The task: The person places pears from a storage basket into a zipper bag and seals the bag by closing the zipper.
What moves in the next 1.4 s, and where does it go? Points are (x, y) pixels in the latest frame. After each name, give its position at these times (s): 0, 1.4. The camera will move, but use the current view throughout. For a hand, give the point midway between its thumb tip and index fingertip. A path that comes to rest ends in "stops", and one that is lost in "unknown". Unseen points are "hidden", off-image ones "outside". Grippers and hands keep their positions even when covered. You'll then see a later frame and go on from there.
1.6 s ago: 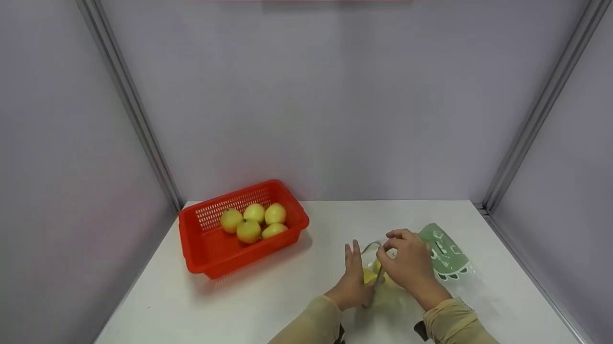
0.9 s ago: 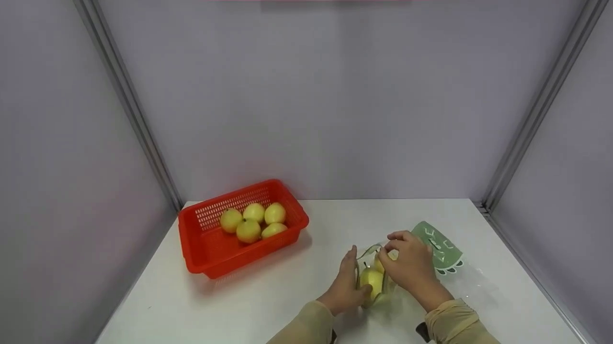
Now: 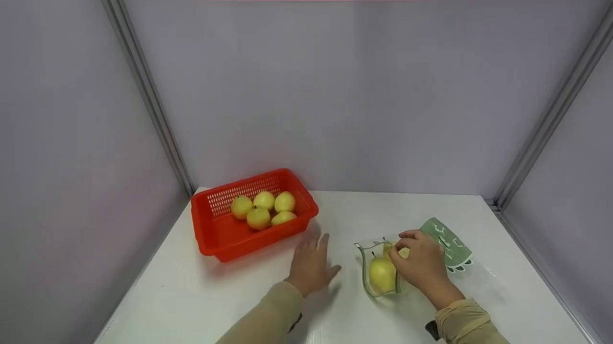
left hand: (335, 254) (255, 206)

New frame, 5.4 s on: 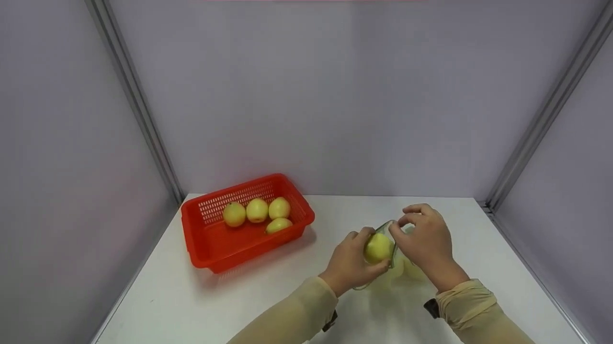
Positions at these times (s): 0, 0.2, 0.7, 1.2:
yellow pear: (413, 268) (413, 272) (410, 285) (410, 287)
yellow pear: (377, 248) (380, 248) (387, 255) (386, 257)
left hand: (383, 248) (384, 249) (363, 256) (284, 229)
right hand: (396, 226) (395, 232) (395, 240) (391, 243)

